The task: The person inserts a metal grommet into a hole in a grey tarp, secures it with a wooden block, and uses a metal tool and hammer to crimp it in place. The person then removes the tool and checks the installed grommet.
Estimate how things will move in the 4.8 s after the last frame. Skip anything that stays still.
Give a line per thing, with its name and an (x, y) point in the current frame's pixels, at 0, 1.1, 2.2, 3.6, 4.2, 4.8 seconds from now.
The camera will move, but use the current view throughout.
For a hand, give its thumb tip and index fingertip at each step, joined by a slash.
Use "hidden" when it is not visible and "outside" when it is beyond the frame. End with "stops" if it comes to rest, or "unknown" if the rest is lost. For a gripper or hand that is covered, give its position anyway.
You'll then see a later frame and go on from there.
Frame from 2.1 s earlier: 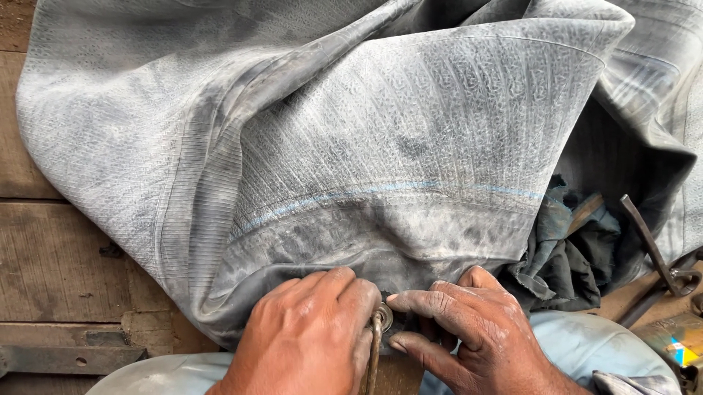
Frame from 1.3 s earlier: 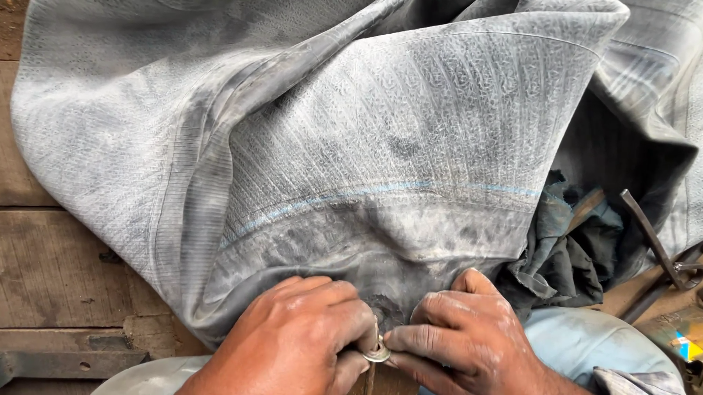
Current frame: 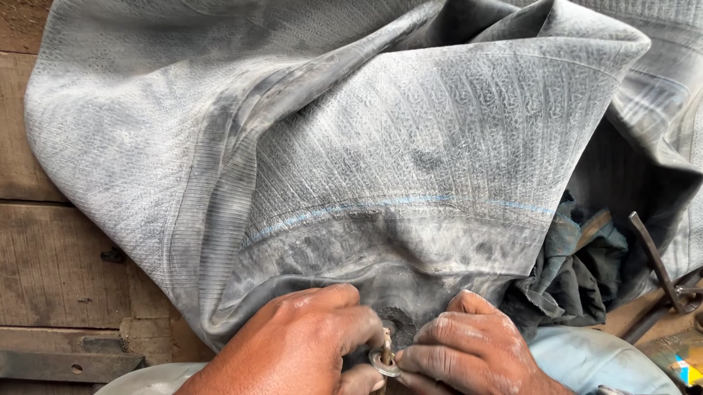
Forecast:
metal grommet ring: (384, 363) (387, 328) (380, 344) (373, 346) (376, 342) (379, 336)
left hand: (369, 370)/(367, 345) (376, 340)/(373, 324) (374, 360)/(369, 334) (366, 364)/(371, 338) (366, 356)/(371, 335) (365, 343)/(348, 331)
right hand: (395, 372)/(401, 353) (401, 353)/(407, 319) (398, 352)/(402, 327) (383, 361)/(407, 340) (387, 350)/(410, 329) (392, 346)/(421, 333)

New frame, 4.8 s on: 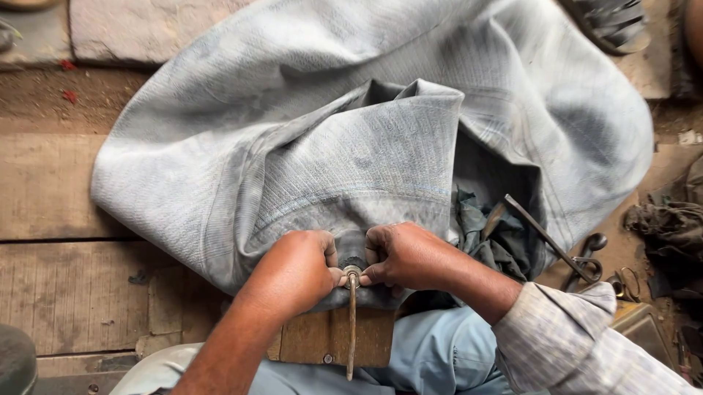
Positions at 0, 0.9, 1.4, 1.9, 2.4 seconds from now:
left hand: (342, 280)/(329, 274) (343, 276)/(329, 275) (347, 279)/(326, 268) (346, 288)/(316, 268) (342, 289)/(316, 270)

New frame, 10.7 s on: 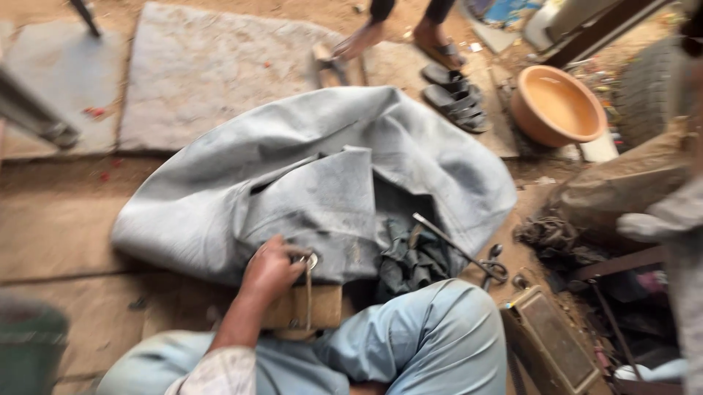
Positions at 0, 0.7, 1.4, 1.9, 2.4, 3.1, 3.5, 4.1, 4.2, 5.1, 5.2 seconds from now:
metal grommet ring: (311, 260) (304, 256) (300, 262) (300, 267) (294, 261) (297, 267) (299, 270) (301, 270) (301, 269) (304, 266) (307, 266)
long iron tool with loop handle: (458, 248) (458, 248) (458, 248) (458, 248) (458, 248) (450, 246) (513, 186) (417, 200) (402, 207) (363, 172) (354, 172)
left hand: (304, 266)/(306, 254) (299, 263)/(298, 255) (295, 266)/(280, 246) (294, 269)/(279, 248) (288, 264)/(295, 257) (297, 272)/(299, 263) (298, 274)/(300, 265) (303, 277)/(304, 266) (302, 276)/(303, 266) (306, 270)/(295, 261) (301, 270)/(294, 259)

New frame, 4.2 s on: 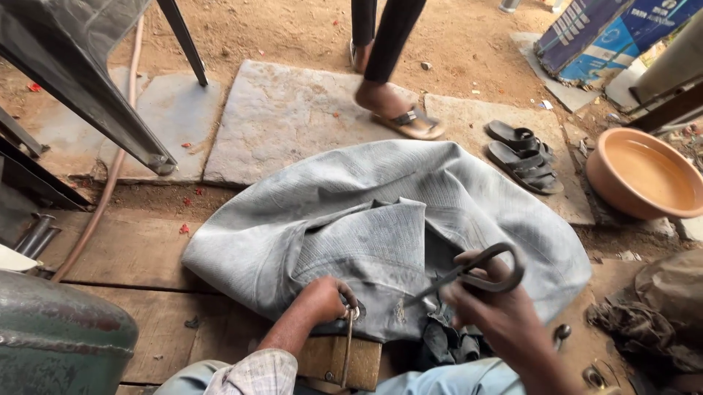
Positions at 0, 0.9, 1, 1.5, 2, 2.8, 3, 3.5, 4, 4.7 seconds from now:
long iron tool with loop handle: (461, 272) (436, 247) (426, 246) (418, 241) (439, 252) (436, 256) (414, 257) (418, 254) (396, 245) (384, 242)
left hand: (353, 319)/(355, 309) (357, 314)/(348, 303) (353, 313)/(347, 301) (356, 313)/(357, 305) (353, 311)/(354, 304) (349, 310)/(352, 304) (351, 310)/(352, 304) (350, 310)/(348, 305) (348, 306)/(347, 297) (351, 311)/(352, 310)
right hand: (455, 298)/(457, 261) (468, 232)/(442, 268) (459, 232)/(434, 264) (425, 229)/(418, 255) (438, 240)/(438, 267) (443, 242)/(436, 268) (425, 240)/(421, 274) (418, 238)/(419, 266) (392, 228)/(399, 263) (373, 231)/(380, 263)

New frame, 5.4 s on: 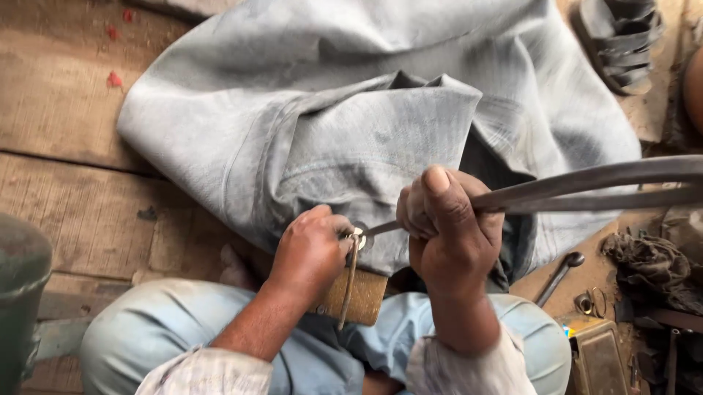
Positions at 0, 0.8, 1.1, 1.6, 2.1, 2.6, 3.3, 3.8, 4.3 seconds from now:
long iron tool with loop handle: (467, 206) (443, 203) (422, 195) (430, 208) (467, 244) (484, 261) (473, 252) (462, 246) (469, 246)
left hand: (354, 243)/(348, 237) (340, 238)/(336, 230) (341, 238)/(335, 231) (343, 239)/(352, 232) (350, 244)/(356, 234) (348, 244)/(361, 235) (351, 261)/(349, 242) (404, 327)/(383, 280) (381, 300)/(369, 256)
right hand: (467, 185)/(462, 233) (438, 182)/(445, 240) (438, 170)/(446, 224) (436, 186)/(446, 237) (464, 228)/(467, 270) (482, 247)/(481, 287) (477, 232)/(473, 273) (471, 222)/(467, 270) (508, 218)/(484, 266)

